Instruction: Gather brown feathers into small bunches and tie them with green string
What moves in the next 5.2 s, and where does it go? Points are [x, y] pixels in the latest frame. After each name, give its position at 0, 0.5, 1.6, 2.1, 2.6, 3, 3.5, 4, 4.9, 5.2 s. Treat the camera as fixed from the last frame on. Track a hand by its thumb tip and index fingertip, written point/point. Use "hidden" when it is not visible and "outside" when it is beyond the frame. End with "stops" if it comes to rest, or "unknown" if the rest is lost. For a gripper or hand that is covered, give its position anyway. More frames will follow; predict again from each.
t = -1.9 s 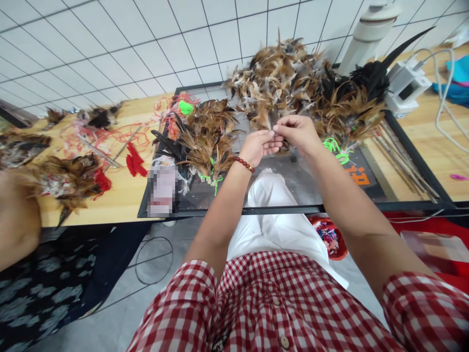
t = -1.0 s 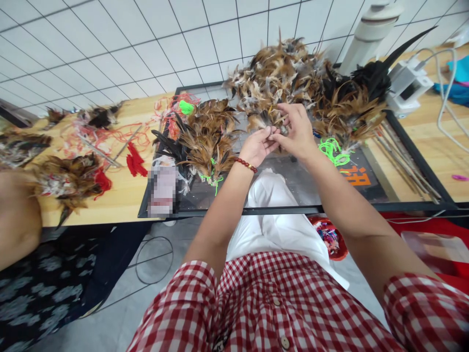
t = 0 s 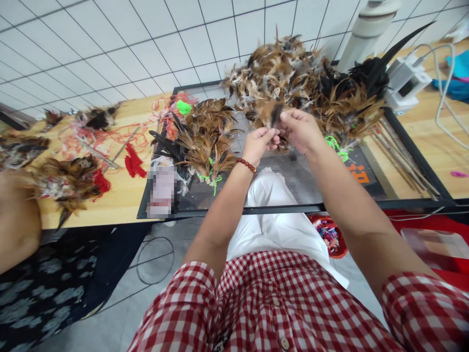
small bunch of brown feathers: [270, 114] [246, 112] [245, 112] [257, 110] [259, 116] [260, 117] [262, 119] [267, 116] [262, 116] [260, 115]
left hand: [279, 125]/[277, 132] [255, 119]/[258, 122] [257, 118]/[258, 123] [268, 123]/[267, 128] [266, 124]/[268, 129] [269, 127]/[269, 132] [270, 126]/[273, 130] [279, 128]/[278, 133] [270, 121]/[273, 126] [265, 121]/[270, 125]
right hand: [274, 112]/[281, 122] [276, 130]/[274, 129] [274, 146]/[278, 143] [279, 131]/[275, 130] [270, 132]/[269, 123] [268, 135]/[272, 131] [270, 125]/[276, 126] [273, 125]/[279, 133] [264, 140]/[268, 107] [261, 138]/[267, 107]

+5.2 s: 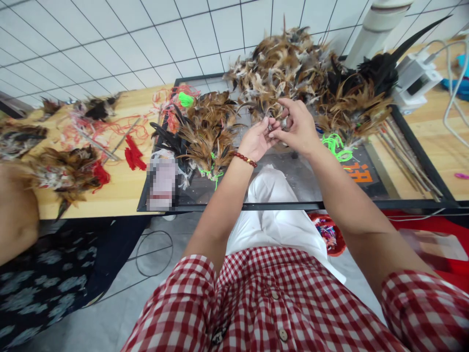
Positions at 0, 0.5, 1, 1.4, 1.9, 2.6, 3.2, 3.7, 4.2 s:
small bunch of brown feathers: [264, 110] [264, 110] [247, 102] [260, 108] [266, 108] [240, 107] [256, 110] [263, 107] [263, 108]
left hand: [269, 116]/[274, 120] [270, 116]/[276, 119] [254, 108]/[259, 113] [264, 120]/[266, 126] [266, 126]/[268, 134] [244, 112]/[249, 116] [264, 115]/[269, 120] [269, 116]/[271, 123] [270, 117]/[273, 124]
right hand: [265, 133]/[272, 101] [267, 132]/[276, 103] [270, 144]/[268, 143] [277, 132]/[273, 131] [288, 116]/[284, 118] [269, 142]/[272, 142] [277, 115]/[276, 110] [272, 127]/[264, 124] [264, 129]/[270, 113]

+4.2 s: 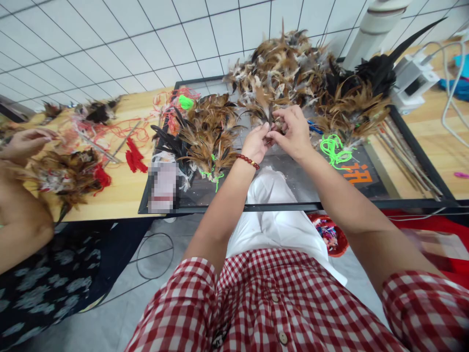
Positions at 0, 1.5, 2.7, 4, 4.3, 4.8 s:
small bunch of brown feathers: [263, 110] [249, 109] [237, 109] [264, 108] [265, 108] [242, 109]
left hand: [270, 118]/[273, 125] [256, 116]/[261, 116] [244, 116]/[249, 119] [275, 120]/[273, 128] [275, 121]/[275, 127] [252, 117]/[255, 120]
right hand: [264, 130]/[270, 115] [279, 126]/[282, 123] [288, 124]/[280, 117] [269, 116]/[273, 124] [269, 118]/[271, 121] [281, 128]/[278, 127]

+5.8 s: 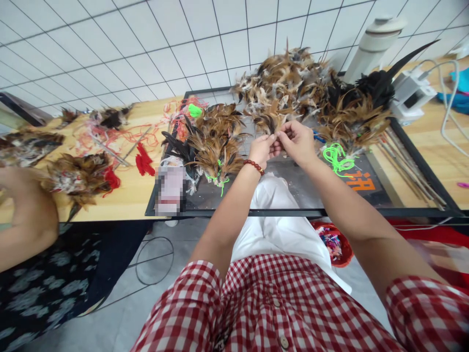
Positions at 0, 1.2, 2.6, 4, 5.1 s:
small bunch of brown feathers: [270, 121] [267, 121] [269, 119] [275, 121] [245, 118]
left hand: [275, 135]/[275, 139] [275, 128]/[276, 132] [278, 130]/[278, 134] [281, 135]/[279, 141] [254, 123]/[257, 125]
right hand: [275, 133]/[279, 135] [268, 144]/[274, 118] [291, 113]/[293, 120] [276, 129]/[284, 135] [290, 118]/[291, 121]

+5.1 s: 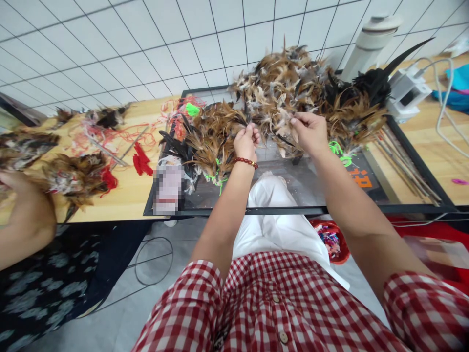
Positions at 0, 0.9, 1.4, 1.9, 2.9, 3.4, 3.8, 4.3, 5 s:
small bunch of brown feathers: [243, 116] [249, 114] [250, 119] [249, 118] [247, 116] [253, 110] [256, 113] [255, 116] [266, 121]
left hand: [252, 122]/[255, 124] [259, 123]/[263, 123] [262, 125]/[264, 125] unknown
right hand: [287, 116]/[288, 120] [274, 134]/[278, 126] [281, 121]/[283, 127] [294, 108]/[299, 122] [278, 135]/[280, 134] [280, 137]/[276, 137] [273, 134]/[279, 138] [268, 138]/[273, 129] [276, 126]/[280, 130]

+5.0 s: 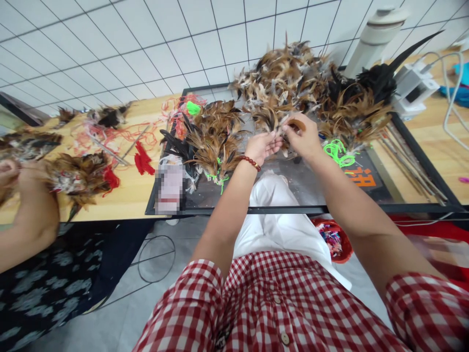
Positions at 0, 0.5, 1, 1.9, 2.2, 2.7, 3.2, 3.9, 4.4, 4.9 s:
small bunch of brown feathers: [267, 119] [248, 114] [248, 118] [259, 115] [246, 115] [256, 114] [273, 116] [248, 106] [237, 109] [267, 114]
left hand: [280, 130]/[277, 135] [259, 118]/[264, 121] [262, 125]/[266, 124] [270, 123]/[272, 125] [254, 119]/[257, 119] [267, 122]/[269, 126] [277, 134]/[277, 140] [264, 117]/[263, 122] [252, 118]/[254, 119] [273, 129]/[273, 133]
right hand: [278, 124]/[281, 128] [278, 136]/[276, 137] [275, 127]/[281, 130] [284, 120]/[289, 124] [287, 158]/[282, 151] [281, 126]/[280, 128] [280, 136]/[276, 130] [279, 136]/[272, 134] [267, 151]/[265, 153] [271, 132]/[280, 132]

